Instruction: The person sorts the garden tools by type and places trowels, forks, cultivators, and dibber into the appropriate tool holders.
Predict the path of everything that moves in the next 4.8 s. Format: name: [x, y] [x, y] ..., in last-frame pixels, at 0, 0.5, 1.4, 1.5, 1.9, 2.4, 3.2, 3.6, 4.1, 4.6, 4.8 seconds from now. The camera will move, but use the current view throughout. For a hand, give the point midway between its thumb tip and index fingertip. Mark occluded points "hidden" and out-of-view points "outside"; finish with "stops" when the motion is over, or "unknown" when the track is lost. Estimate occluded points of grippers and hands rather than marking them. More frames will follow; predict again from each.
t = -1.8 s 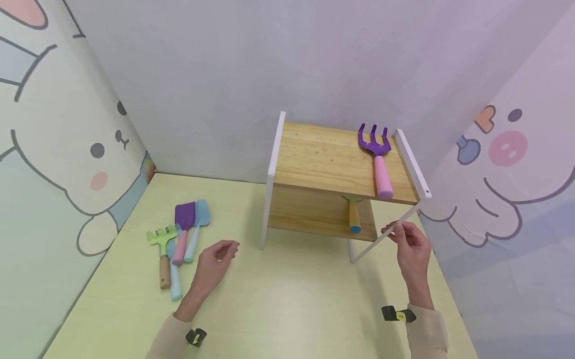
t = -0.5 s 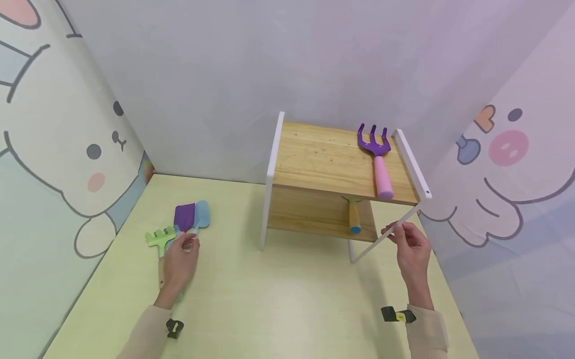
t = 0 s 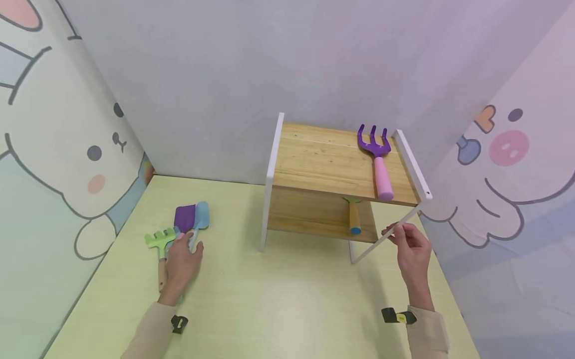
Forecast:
light blue trowel: [198, 227] [200, 228] [208, 231] [209, 231] [211, 234] [214, 236] [222, 241] [228, 245] [241, 253] [264, 256] [272, 257]
left hand: [191, 240] [191, 241] [205, 243] [207, 244] [208, 248] [213, 254] [220, 262] [226, 269] [237, 277] [258, 281] [266, 280]

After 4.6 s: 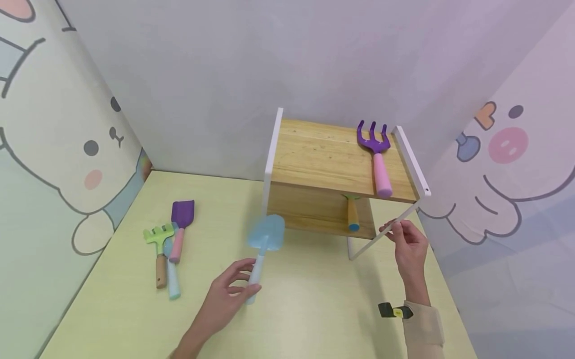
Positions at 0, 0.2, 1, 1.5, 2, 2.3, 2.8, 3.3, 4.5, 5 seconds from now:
light blue trowel: [262, 252] [270, 254] [290, 238] [300, 227] [308, 217] [312, 210] [316, 205] [319, 199] stops
left hand: [256, 277] [264, 276] [284, 264] [295, 250] [307, 237] [313, 229] [319, 219] [323, 211] [327, 205] [324, 204]

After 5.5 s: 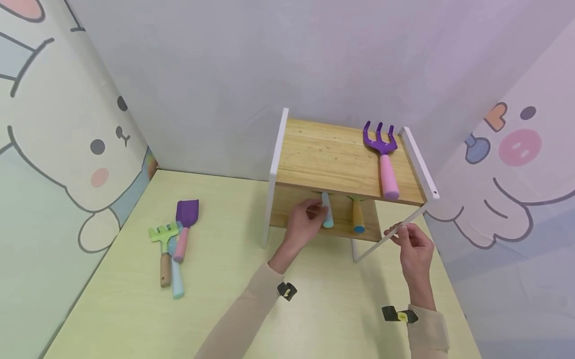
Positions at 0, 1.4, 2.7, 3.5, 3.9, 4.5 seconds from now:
left hand: [326, 208] [306, 237] [264, 249] [240, 247] [229, 248] [211, 242]

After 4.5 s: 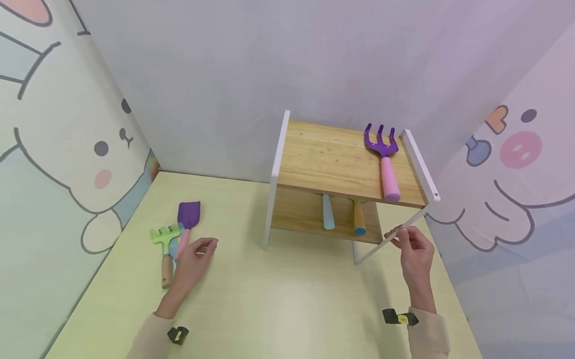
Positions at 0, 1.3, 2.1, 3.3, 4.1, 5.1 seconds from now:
purple shovel with pink handle: [187, 229] [187, 229] [188, 229] [199, 232] [205, 236] [217, 246]
left hand: [213, 244] [177, 240] [180, 243] [195, 246] [202, 254] [214, 267]

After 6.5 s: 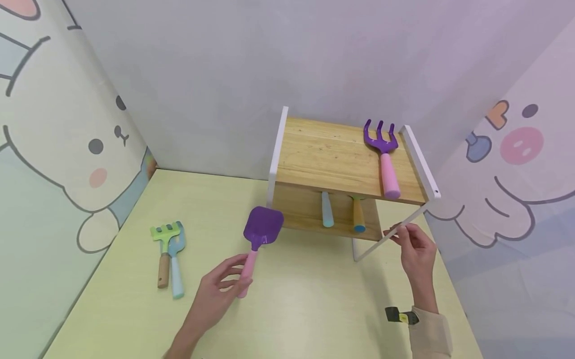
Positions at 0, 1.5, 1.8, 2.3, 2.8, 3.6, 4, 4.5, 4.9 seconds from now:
purple shovel with pink handle: [255, 248] [289, 220] [291, 212] [291, 203] [295, 198] [295, 198] [294, 197] stops
left hand: [247, 271] [286, 242] [289, 233] [292, 223] [296, 215] [301, 217] [300, 215] [298, 209] [300, 208]

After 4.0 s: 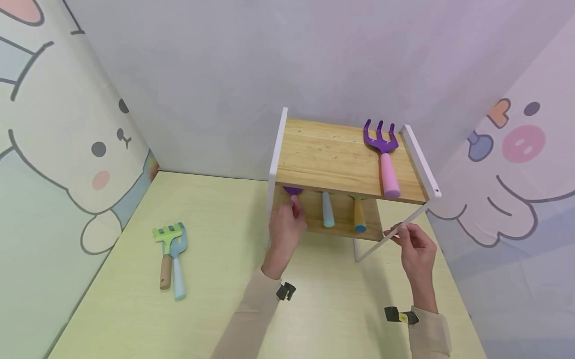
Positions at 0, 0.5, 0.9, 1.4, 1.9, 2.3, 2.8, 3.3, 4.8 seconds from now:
left hand: [300, 216] [298, 209] [300, 208] [304, 202] [304, 209] [297, 216] [285, 226] [267, 234] [220, 246]

